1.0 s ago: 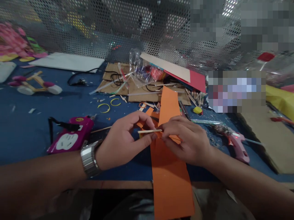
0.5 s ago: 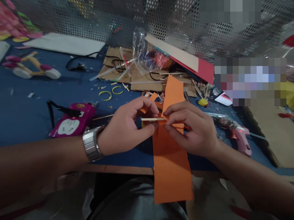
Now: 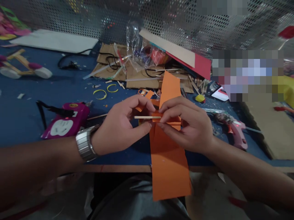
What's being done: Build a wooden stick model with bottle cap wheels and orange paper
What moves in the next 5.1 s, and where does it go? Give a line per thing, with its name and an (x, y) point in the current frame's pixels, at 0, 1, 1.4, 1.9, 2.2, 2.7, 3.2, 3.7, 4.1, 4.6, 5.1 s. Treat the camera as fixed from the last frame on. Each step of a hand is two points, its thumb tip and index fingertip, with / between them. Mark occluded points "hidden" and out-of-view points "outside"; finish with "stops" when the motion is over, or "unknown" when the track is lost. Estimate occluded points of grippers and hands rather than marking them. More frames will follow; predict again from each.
narrow orange paper strip: (171, 123) (173, 122) (173, 121) (176, 120) (177, 120) (177, 118) (176, 118) (177, 122) (176, 122) (177, 123) (175, 123)
left hand: (152, 122)/(153, 114) (155, 121)/(154, 117) (155, 119)/(154, 118) (158, 119)/(156, 117) (158, 119)/(156, 118) (155, 116)/(155, 117) (155, 115)/(155, 116) (159, 118)/(157, 118) stops
right hand: (159, 121)/(162, 124) (154, 122)/(158, 117) (154, 122)/(158, 115) (157, 119)/(160, 113) (156, 119)/(159, 114) (157, 123)/(159, 113) (159, 122)/(162, 115) (159, 120)/(159, 120) (161, 119)/(161, 123) (160, 120)/(160, 123) (159, 121)/(158, 123)

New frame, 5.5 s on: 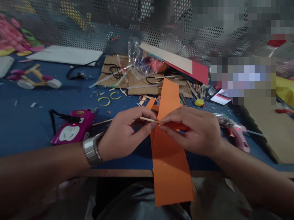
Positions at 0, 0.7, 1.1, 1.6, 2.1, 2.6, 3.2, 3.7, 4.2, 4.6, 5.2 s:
wooden stick model with bottle cap wheels: (150, 121) (150, 123) (150, 123) (149, 122) (148, 120) (146, 117) (144, 115) (145, 116) (144, 116) (143, 116) (140, 117)
narrow orange paper strip: (175, 126) (177, 128) (178, 127) (179, 120) (188, 113) (187, 106) (184, 99) (182, 99) stops
scissors with red and yellow handles: hidden hidden hidden hidden (188, 131) (185, 126) (224, 130) (213, 118) (215, 135) (218, 163) (173, 141)
left hand: (156, 123)/(157, 123) (157, 124)/(157, 124) (158, 124)/(157, 124) (156, 122)/(154, 122) (158, 114)/(148, 113) (152, 106)/(144, 106) (148, 101)/(140, 102) stops
right hand: (161, 126)/(162, 125) (161, 125)/(160, 125) (161, 124)/(160, 126) (167, 120)/(165, 121) (189, 120)/(187, 118) (186, 127)/(185, 117) (215, 138)/(209, 124) (214, 123)/(211, 106) unknown

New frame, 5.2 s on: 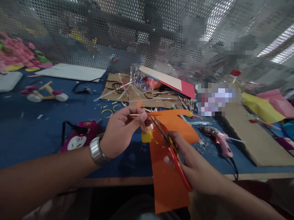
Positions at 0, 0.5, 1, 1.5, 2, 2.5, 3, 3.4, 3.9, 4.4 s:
wooden stick model with bottle cap wheels: (144, 126) (146, 127) (150, 126) (151, 126) (149, 126) (151, 130) (151, 132) (152, 133) stops
narrow orange paper strip: (175, 112) (184, 121) (192, 131) (196, 138) (191, 123) hidden hidden hidden hidden hidden
scissors with red and yellow handles: (171, 147) (164, 135) (163, 136) (163, 134) (163, 135) (182, 113) (175, 111) (173, 110) (180, 114) (180, 114)
left hand: (151, 114)/(144, 116) (151, 121)/(145, 119) (152, 124)/(149, 122) (153, 125)/(149, 122) (153, 123)/(147, 123) (155, 131)/(155, 131) (159, 132)/(157, 133) (160, 135)/(158, 135) (159, 134)/(157, 134) (161, 136)/(159, 134)
right hand: (161, 157)/(160, 140) (162, 143)/(157, 134) (160, 141)/(156, 133) (160, 140)/(156, 130) (163, 141)/(157, 131) (181, 113)/(170, 112) unknown

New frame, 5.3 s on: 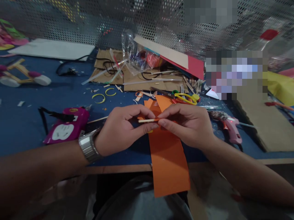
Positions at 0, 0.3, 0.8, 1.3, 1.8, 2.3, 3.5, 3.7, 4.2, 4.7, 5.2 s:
wooden stick model with bottle cap wheels: (150, 122) (150, 122) (149, 121) (153, 119) (158, 123) (154, 123) (139, 108) (138, 109) (139, 109) (140, 108) (140, 107)
scissors with red and yellow handles: (181, 98) (181, 98) (181, 98) (181, 98) (181, 98) (181, 98) (173, 109) (160, 121) (157, 122) stops
left hand: (158, 124)/(155, 122) (158, 124)/(155, 122) (154, 120)/(152, 121) (154, 120)/(152, 119) (155, 122)/(154, 121) (152, 118)/(150, 118) (141, 89)/(135, 96) (140, 89)/(134, 96) (140, 89)/(135, 97) (141, 92)/(134, 98) (143, 91)/(134, 99)
right hand: (157, 122)/(158, 121) (157, 122)/(159, 123) (159, 124)/(159, 112) unknown

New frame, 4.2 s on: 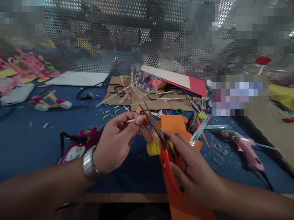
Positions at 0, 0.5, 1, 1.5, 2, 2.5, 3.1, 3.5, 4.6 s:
wooden stick model with bottle cap wheels: (147, 134) (149, 134) (148, 133) (148, 133) (148, 132) (148, 132) (148, 132) (150, 131) (156, 144)
scissors with red and yellow handles: (164, 144) (163, 143) (163, 142) (164, 142) (164, 142) (163, 142) (165, 142) (165, 142) (182, 134)
left hand: (149, 118)/(144, 122) (150, 120)/(143, 123) (151, 120)/(143, 125) (149, 120)/(143, 122) (149, 119)/(142, 121) (148, 119)/(143, 121) (147, 120)/(141, 121) (146, 118)/(140, 120) (160, 143)/(159, 144)
right hand: (164, 160)/(160, 131) (163, 161)/(158, 131) (163, 159)/(159, 131) (165, 159)/(160, 131) (165, 159)/(160, 131) (164, 158)/(159, 132) (165, 156)/(160, 131) (166, 160)/(162, 130) (173, 148)/(170, 132)

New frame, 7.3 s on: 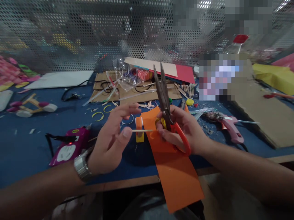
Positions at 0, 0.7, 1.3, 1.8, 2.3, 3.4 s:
wooden stick model with bottle cap wheels: (140, 130) (142, 130) (143, 129) (141, 131) (137, 134) (135, 133)
scissors with red and yellow handles: (168, 119) (164, 126) (175, 108) (188, 86) hidden (157, 117)
wide orange paper sheet: (171, 159) (171, 159) (171, 153) (170, 149) hidden (163, 159)
right hand: (155, 139)/(160, 121) (153, 149)/(157, 128) (161, 119)/(168, 110) (166, 98)/(179, 89) unknown

